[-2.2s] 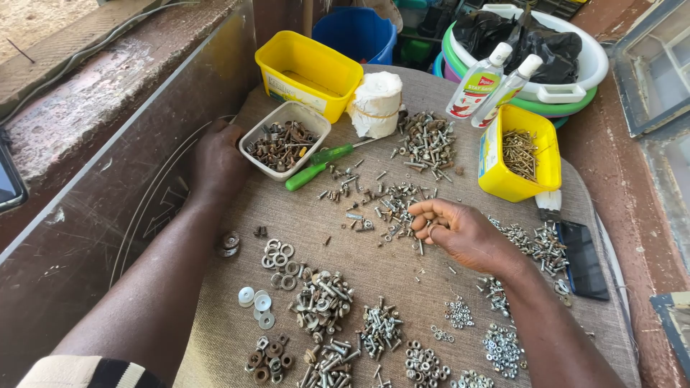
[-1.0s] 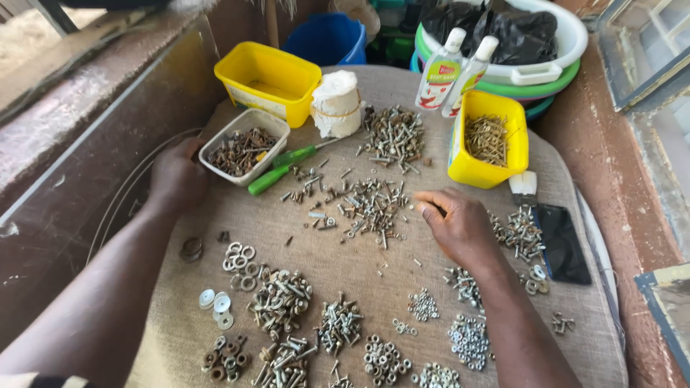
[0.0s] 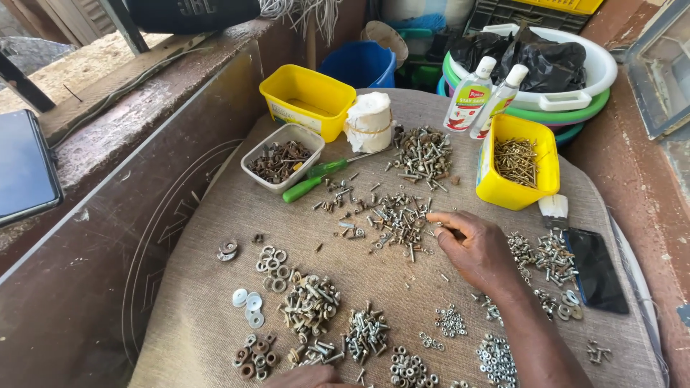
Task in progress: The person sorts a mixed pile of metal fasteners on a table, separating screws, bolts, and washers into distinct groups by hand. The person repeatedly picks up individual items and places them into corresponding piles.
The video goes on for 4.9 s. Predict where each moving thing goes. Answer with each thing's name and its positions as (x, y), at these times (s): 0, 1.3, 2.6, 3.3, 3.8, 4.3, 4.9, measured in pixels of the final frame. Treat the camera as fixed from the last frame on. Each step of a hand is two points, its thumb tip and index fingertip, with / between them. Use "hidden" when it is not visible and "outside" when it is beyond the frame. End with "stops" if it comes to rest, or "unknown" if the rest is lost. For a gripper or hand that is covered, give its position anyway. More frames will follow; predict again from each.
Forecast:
handful of small screws: (454, 233) (365, 199) (392, 277) (322, 268) (419, 233) (444, 233) (443, 236)
left hand: outside (172, 357)/(218, 363) (160, 369)/(208, 360) (171, 372)/(218, 361) (157, 377)/(206, 367) (224, 312)/(235, 307) (358, 222)/(355, 224)
right hand: (439, 232)/(429, 215) (346, 203)/(345, 192) (367, 290)/(364, 281) (302, 285)/(297, 280) (407, 235)/(397, 223) (423, 235)/(420, 224) (427, 237)/(425, 227)

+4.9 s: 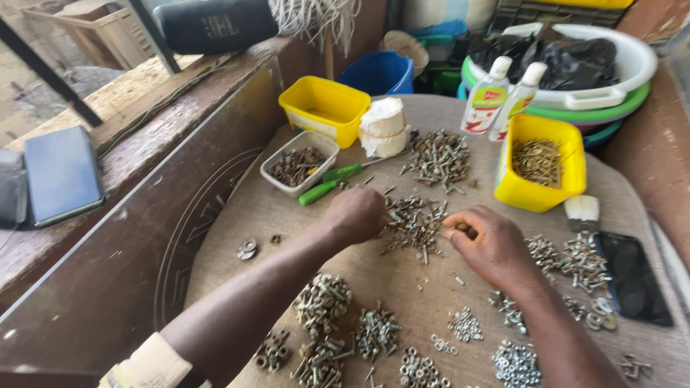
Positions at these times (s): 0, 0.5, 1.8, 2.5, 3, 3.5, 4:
handful of small screws: (467, 231) (465, 231) (472, 235) (473, 238) (477, 236) (481, 240) (483, 242)
short metal bolt: hidden hidden (384, 211) (319, 289) hidden hidden hidden
left hand: (382, 219)/(379, 222) (314, 279)/(317, 281) (377, 205)/(377, 206) (319, 289)/(318, 291) (337, 244)/(342, 242) (388, 208)/(389, 207) (435, 167)/(437, 164)
right hand: (451, 232)/(448, 222) (448, 237)/(447, 229) (459, 235)/(453, 228) (457, 243)/(455, 236) (460, 240)/(459, 235) (467, 241)/(463, 235) (469, 241)/(465, 238)

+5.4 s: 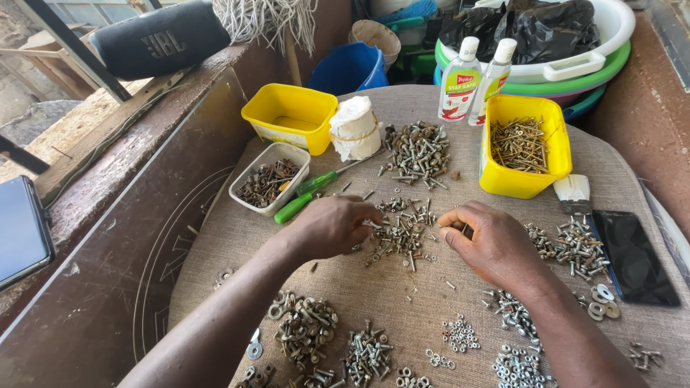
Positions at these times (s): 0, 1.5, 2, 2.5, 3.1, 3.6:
handful of small screws: (461, 227) (461, 229) (462, 228) (453, 229) (441, 231) hidden
left hand: (368, 227)/(378, 227) (378, 219)/(379, 221) (375, 220)/(375, 221) (368, 223)/(376, 224) (277, 218)/(285, 212) outside/(198, 377)
right hand: (448, 230)/(442, 226) (447, 231)/(440, 229) (455, 231)/(444, 228) (439, 233)/(431, 232) (426, 229)/(422, 226) (417, 225)/(416, 218)

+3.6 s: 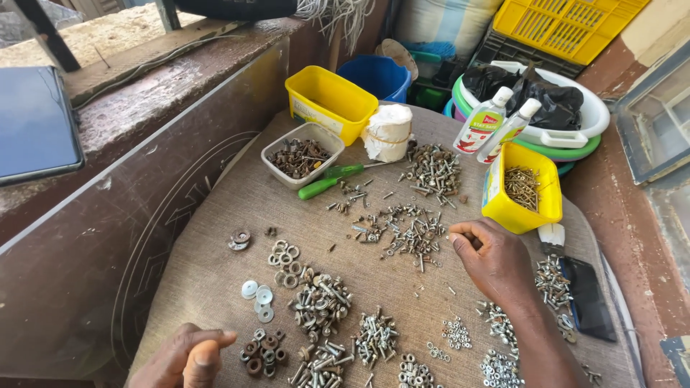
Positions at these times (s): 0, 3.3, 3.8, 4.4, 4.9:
left hand: (214, 342)/(240, 337) (199, 358)/(234, 357) (207, 356)/(243, 355) (213, 352)/(247, 355) (229, 273)/(268, 289)
right hand: (453, 237)/(450, 231) (467, 261)/(454, 262) (450, 283)/(441, 274) (443, 267)/(421, 262) (444, 274)/(426, 270)

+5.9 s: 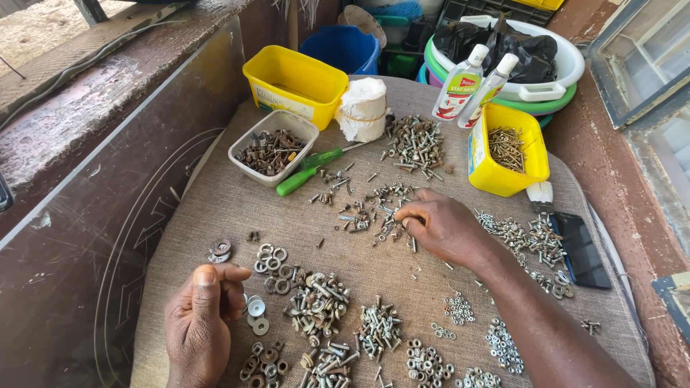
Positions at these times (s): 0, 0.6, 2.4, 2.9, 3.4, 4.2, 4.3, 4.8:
right hand: (409, 223)/(397, 221) (388, 225)/(396, 223) (608, 310)/(599, 310) (624, 318)/(602, 323) (502, 252)/(493, 250) (451, 231)/(438, 227) (448, 224)/(436, 221) (437, 225)/(429, 224)

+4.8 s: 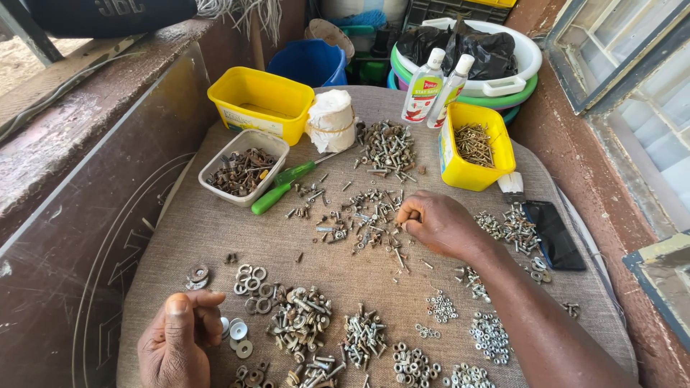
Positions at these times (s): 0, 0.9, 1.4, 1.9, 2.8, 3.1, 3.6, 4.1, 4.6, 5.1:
small rusty washer: (399, 225) (342, 289) (342, 319) (313, 306) hidden hidden hidden hidden hidden hidden
left hand: (174, 298)/(222, 300) (188, 295)/(233, 297) (187, 298)/(234, 297) (187, 299)/(234, 299) (181, 306)/(228, 305) (179, 308)/(227, 307) (178, 309)/(226, 307) (175, 308)/(222, 308) stops
right hand: (410, 224)/(402, 223) (349, 294)/(349, 289) (343, 323)/(348, 320) (318, 308)/(315, 302) (313, 266)/(309, 261) (305, 280)/(303, 276) (355, 238)/(336, 238) (366, 235)/(358, 236) (358, 244)/(363, 247) (389, 238)/(378, 230)

